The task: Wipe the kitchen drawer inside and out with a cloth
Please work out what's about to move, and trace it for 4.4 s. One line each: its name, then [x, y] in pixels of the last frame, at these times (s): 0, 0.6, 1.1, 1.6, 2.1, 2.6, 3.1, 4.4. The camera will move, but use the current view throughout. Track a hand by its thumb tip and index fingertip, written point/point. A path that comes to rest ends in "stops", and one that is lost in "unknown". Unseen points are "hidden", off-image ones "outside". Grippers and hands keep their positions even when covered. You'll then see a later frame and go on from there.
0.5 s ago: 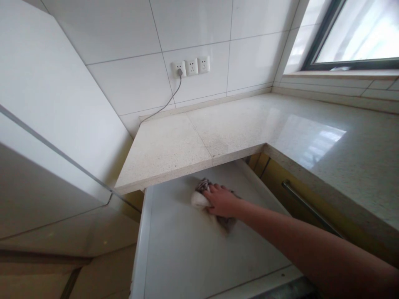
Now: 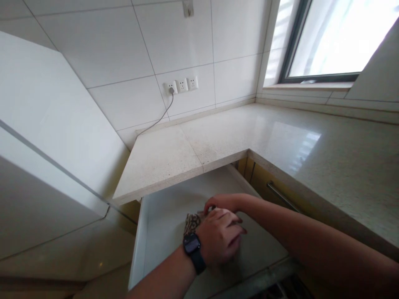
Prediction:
beige patterned cloth: [209, 228] [213, 245] [213, 251] [251, 242] [212, 187] [241, 224] [240, 240] [240, 210]
left hand: [242, 240]/[247, 233] [215, 258]/[213, 213] [194, 279]/[215, 240] [252, 267]/[260, 235] [216, 191]/[214, 179] [236, 244]/[243, 215] [231, 253]/[251, 257] [231, 214]/[234, 198]
right hand: [214, 217]/[207, 216] [265, 188]/[260, 192] [263, 187]/[255, 190] [263, 186]/[255, 188] [262, 191]/[256, 194] [263, 195]/[258, 198] [264, 198]/[258, 199] [268, 204]/[260, 203]

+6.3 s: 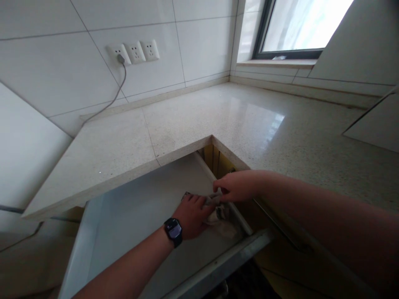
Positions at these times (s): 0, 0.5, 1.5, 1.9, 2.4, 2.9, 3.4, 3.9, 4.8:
beige patterned cloth: [215, 213] [207, 200] [207, 199] [183, 181] [185, 187] [212, 208] [169, 179] [139, 192] [174, 209]
left hand: [210, 224]/[215, 204] [205, 213]/[210, 192] [206, 211]/[208, 193] [184, 188]/[180, 178] [188, 197]/[185, 184] [211, 219]/[213, 199] [171, 184]/[165, 176] [142, 198]/[135, 192] [168, 212]/[169, 202]

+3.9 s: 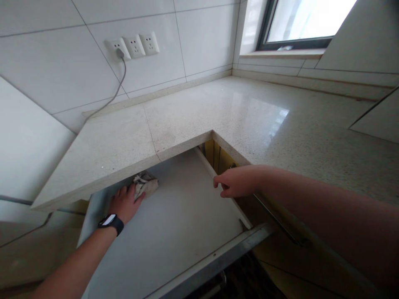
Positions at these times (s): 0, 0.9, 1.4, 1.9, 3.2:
beige patterned cloth: [141, 187] [175, 203] [128, 209] [141, 220] [155, 221]
left hand: [143, 193]/[137, 186] [169, 206]/[169, 196] [125, 208]/[127, 197] [139, 215]/[142, 206] [153, 216]/[155, 203]

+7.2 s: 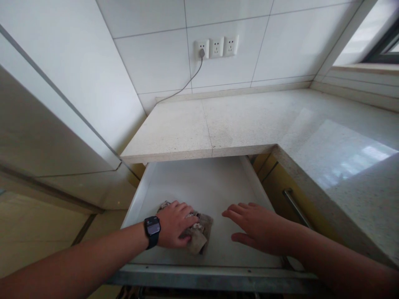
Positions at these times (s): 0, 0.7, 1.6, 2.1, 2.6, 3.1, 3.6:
beige patterned cloth: [190, 228] [219, 212] [181, 183] [214, 209] [236, 221] [218, 234] [198, 237]
left hand: [189, 241]/[197, 222] [242, 224]/[239, 214] [183, 181]/[183, 175] [231, 217]/[232, 205] [277, 291]/[280, 271] [192, 290]/[211, 268] [165, 295]/[174, 258]
right hand: [233, 237]/[223, 218] [232, 224]/[228, 207] [236, 224]/[232, 209] [237, 218]/[235, 207] [240, 208]/[239, 198] [223, 246]/[218, 210] [201, 261]/[181, 230]

